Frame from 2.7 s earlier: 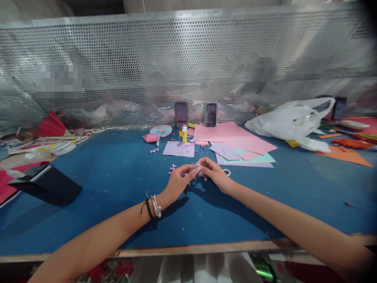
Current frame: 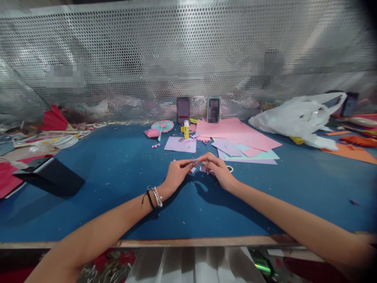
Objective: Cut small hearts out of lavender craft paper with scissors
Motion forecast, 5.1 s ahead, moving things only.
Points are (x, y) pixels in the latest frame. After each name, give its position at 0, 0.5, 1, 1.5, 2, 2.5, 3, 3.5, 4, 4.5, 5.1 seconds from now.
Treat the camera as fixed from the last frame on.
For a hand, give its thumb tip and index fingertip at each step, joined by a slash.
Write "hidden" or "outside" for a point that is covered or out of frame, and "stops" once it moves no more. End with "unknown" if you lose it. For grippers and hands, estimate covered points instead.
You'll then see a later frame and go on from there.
left hand: (196, 163)/(197, 161) (196, 163)/(196, 162) (196, 163)/(197, 163) (197, 165)/(199, 166) (197, 166)/(200, 168) (197, 168)/(201, 167) (200, 164)/(202, 165) (200, 162)/(202, 160) (198, 163)/(203, 160) (199, 166)/(203, 167) (198, 165)/(202, 168)

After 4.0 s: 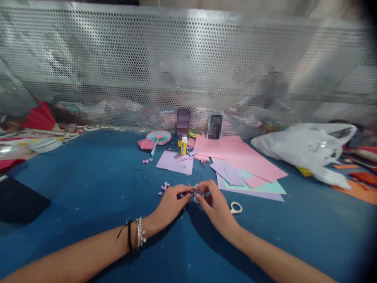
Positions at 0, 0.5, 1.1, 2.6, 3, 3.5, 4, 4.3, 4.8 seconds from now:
left hand: (192, 195)/(198, 191) (192, 199)/(197, 199) (192, 198)/(195, 200) (191, 197)/(192, 210) (192, 200)/(194, 210) (192, 199)/(198, 202) (192, 199)/(197, 205) (192, 198)/(193, 210) (191, 198)/(192, 209)
right hand: (198, 195)/(197, 193) (198, 198)/(196, 197) (201, 198)/(196, 197) (199, 198)/(195, 198) (199, 199)/(195, 198) (200, 200)/(197, 199) (202, 203)/(197, 199) (201, 203)/(196, 200) (200, 200)/(196, 199)

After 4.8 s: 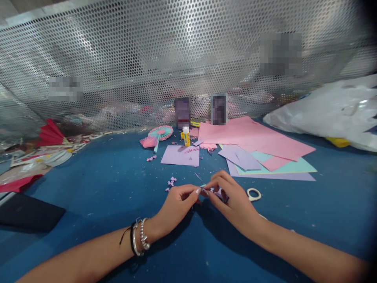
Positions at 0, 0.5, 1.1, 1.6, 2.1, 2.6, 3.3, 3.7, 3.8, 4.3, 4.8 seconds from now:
small lavender paper heart: (201, 189) (202, 189) (201, 188) (197, 187) (205, 196) (203, 201) (203, 201) (203, 201) (203, 202) (202, 202) (201, 206)
left hand: (200, 190)/(204, 201) (201, 190)/(205, 202) (200, 189)/(203, 202) (198, 187)/(200, 201) (201, 198)/(208, 201) (202, 204)/(203, 208) (200, 201)/(202, 213) (200, 204)/(201, 216) (200, 205)/(202, 217) (199, 202)/(201, 215) (198, 201)/(201, 217)
right hand: (210, 191)/(206, 190) (211, 191)/(206, 191) (210, 190)/(202, 186) (213, 194)/(199, 188) (213, 195)/(211, 201) (207, 202)/(211, 212) (206, 200)/(208, 216) (205, 199)/(206, 219) (204, 200)/(206, 219) (205, 205)/(207, 217) (203, 210)/(205, 219)

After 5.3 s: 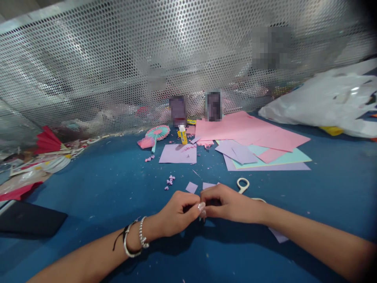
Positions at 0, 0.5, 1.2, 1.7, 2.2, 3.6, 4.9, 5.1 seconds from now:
small lavender paper heart: (201, 204) (187, 183) (161, 166) (163, 170) (165, 174) stops
small lavender paper square: (191, 187) (191, 187) (191, 187) (191, 187) (191, 193) (190, 179) (199, 195) (199, 192)
left hand: (204, 204)/(199, 221) (189, 182)/(184, 198) (159, 169)/(164, 168) (159, 172)/(163, 167) (186, 203)/(193, 204) (187, 190)/(190, 185) (194, 184)/(205, 189) (197, 184)/(201, 182)
right hand: (202, 211)/(204, 216) (201, 203)/(202, 215) (202, 194)/(205, 208) (204, 200)/(194, 197) (203, 205)/(193, 204) (207, 194)/(194, 186) (207, 197)/(203, 199) (206, 194)/(203, 195)

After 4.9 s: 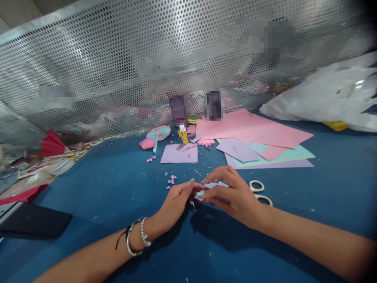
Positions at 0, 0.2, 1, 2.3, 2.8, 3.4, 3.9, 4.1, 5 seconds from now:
small lavender paper square: (200, 194) (200, 191) (201, 187) (202, 184) (201, 187) stops
left hand: (195, 183)/(206, 188) (198, 183)/(203, 181) (204, 195)/(193, 169) (200, 186)/(208, 185) (202, 193)/(209, 189) (201, 191)/(208, 195) (199, 192)/(202, 200) (199, 191)/(202, 199) (198, 189)/(201, 196)
right hand: (208, 196)/(204, 198) (207, 193)/(204, 194) (205, 185)/(202, 186) (203, 184)/(202, 185) (202, 185)/(204, 188) (203, 184)/(205, 189) (203, 187)/(205, 189) (202, 187)/(204, 190) (202, 186)/(208, 190)

